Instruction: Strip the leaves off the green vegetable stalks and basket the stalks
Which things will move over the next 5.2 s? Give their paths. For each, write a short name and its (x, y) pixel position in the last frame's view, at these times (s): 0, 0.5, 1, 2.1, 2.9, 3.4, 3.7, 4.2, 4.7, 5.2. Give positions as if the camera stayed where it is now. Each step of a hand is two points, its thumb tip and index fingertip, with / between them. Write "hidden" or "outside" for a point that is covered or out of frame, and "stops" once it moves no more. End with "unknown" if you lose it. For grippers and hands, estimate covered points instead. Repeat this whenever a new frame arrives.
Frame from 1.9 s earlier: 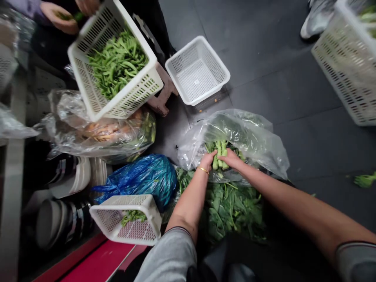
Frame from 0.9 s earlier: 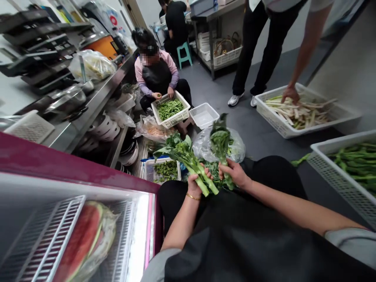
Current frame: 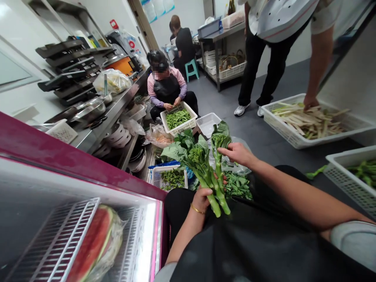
bunch of leafy green stalks: (203, 172) (200, 173) (194, 173) (200, 174) (197, 181) (194, 182) (209, 171) (219, 167) (214, 174) (209, 174)
thick green stalk with floret: (219, 161) (214, 161) (207, 163) (215, 164) (211, 174) (202, 169) (222, 167) (287, 152) (231, 162) (223, 162)
left hand: (212, 190)/(218, 179) (201, 185)/(213, 177) (192, 185)/(206, 180) (203, 192)/(212, 180) (198, 187)/(208, 182) (193, 185)/(201, 178) (207, 181)/(219, 173) (223, 177)/(229, 170) (220, 184)/(226, 173) (212, 183)/(218, 173)
right hand: (218, 149)/(227, 157) (218, 154)/(220, 160) (234, 182)/(242, 179) (220, 158)/(223, 159) (205, 163)/(209, 169) (191, 149)/(197, 156) (217, 161)/(219, 163) (271, 147)/(277, 152) (232, 154)/(237, 158) (225, 157)/(232, 162)

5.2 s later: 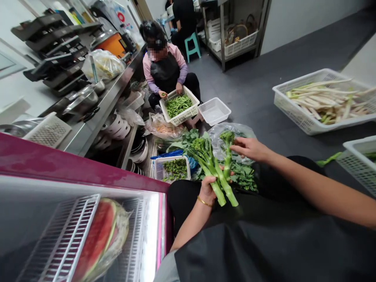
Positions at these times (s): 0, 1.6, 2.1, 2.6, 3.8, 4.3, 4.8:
bunch of leafy green stalks: (211, 168) (202, 172) (236, 152) (233, 157) (204, 163) (206, 164) (194, 162)
thick green stalk with floret: (227, 155) (210, 163) hidden hidden hidden hidden hidden
left hand: (214, 178)/(221, 166) (206, 177)/(211, 172) (240, 171)/(249, 163) (239, 183)/(248, 171) (215, 172)/(211, 169) (218, 179)/(217, 172) (205, 173)/(208, 169)
right hand: (230, 150)/(238, 155) (187, 153)/(202, 152) unknown

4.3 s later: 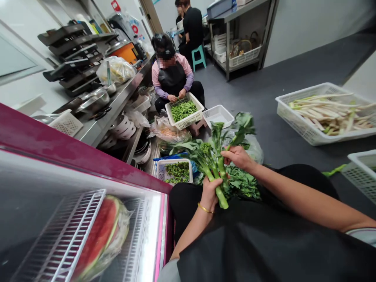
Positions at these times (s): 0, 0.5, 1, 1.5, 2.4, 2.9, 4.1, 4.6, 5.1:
bunch of leafy green stalks: (211, 166) (200, 164) (214, 169) (209, 167) (213, 165) (222, 172) (209, 176) (238, 160) (249, 159)
left hand: (223, 181)/(222, 175) (210, 175)/(213, 172) (222, 179)/(224, 175) (221, 182)/(216, 177) (220, 186)/(225, 180) (227, 184)/(230, 178) (216, 183)/(218, 177) (242, 187)/(243, 179) (259, 172)/(251, 167)
right hand: (220, 153)/(225, 161) (237, 178)/(254, 182) (226, 164)/(230, 167) (217, 145)/(225, 150) (250, 179)/(247, 173) (225, 158)/(233, 162) (181, 152)/(184, 149) (243, 167)/(250, 175) outside/(375, 159)

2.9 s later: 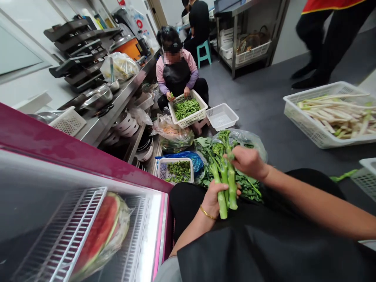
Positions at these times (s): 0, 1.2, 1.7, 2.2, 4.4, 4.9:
bunch of leafy green stalks: (223, 174) (211, 176) (240, 162) (253, 161) (214, 166) (221, 174)
left hand: (228, 186)/(232, 180) (217, 184)/(219, 178) (243, 190)/(245, 182) (262, 176)/(255, 170) (223, 175)/(217, 174) (232, 181)/(226, 180)
right hand: (228, 160)/(236, 165) (182, 152)/(186, 148) (246, 170)/(253, 178) outside (248, 193)/(256, 194) (224, 156)/(233, 163)

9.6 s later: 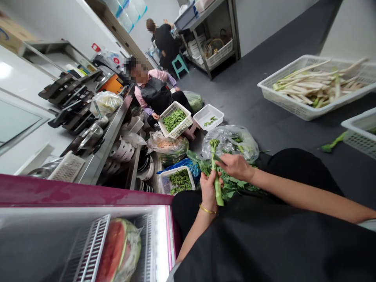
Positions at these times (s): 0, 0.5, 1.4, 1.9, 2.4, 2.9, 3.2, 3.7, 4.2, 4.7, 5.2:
bunch of leafy green stalks: (215, 171) (212, 174) (208, 174) (208, 172) (214, 175) (222, 167) (215, 166) (209, 168) (210, 164) (209, 165) (212, 178)
left hand: (216, 171)/(213, 174) (208, 175)/(213, 180) (209, 176)/(209, 177) (213, 177)/(210, 177) (216, 176)/(219, 180) (222, 169)/(227, 169) (217, 168)/(223, 167) (209, 172)/(213, 174) (213, 170)/(215, 173) (209, 170)/(213, 173) (210, 171)/(211, 174)
right hand: (216, 164)/(222, 168) (211, 159)/(216, 163) (214, 171)/(220, 174) (212, 168)/(220, 172) (219, 163)/(220, 163) unknown

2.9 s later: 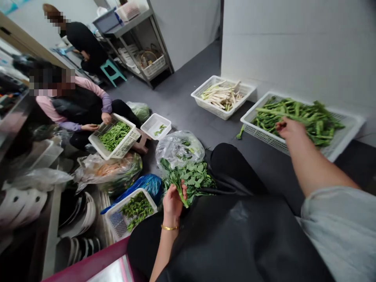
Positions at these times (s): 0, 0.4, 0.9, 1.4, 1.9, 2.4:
bunch of leafy green stalks: (176, 182) (169, 184) (162, 189) (163, 184) (163, 185) (169, 199)
left hand: (176, 184)/(181, 182) (171, 185)/(176, 182) (163, 195)/(168, 194) (167, 189)/(171, 191) (163, 192)/(168, 192) (165, 191)/(167, 193)

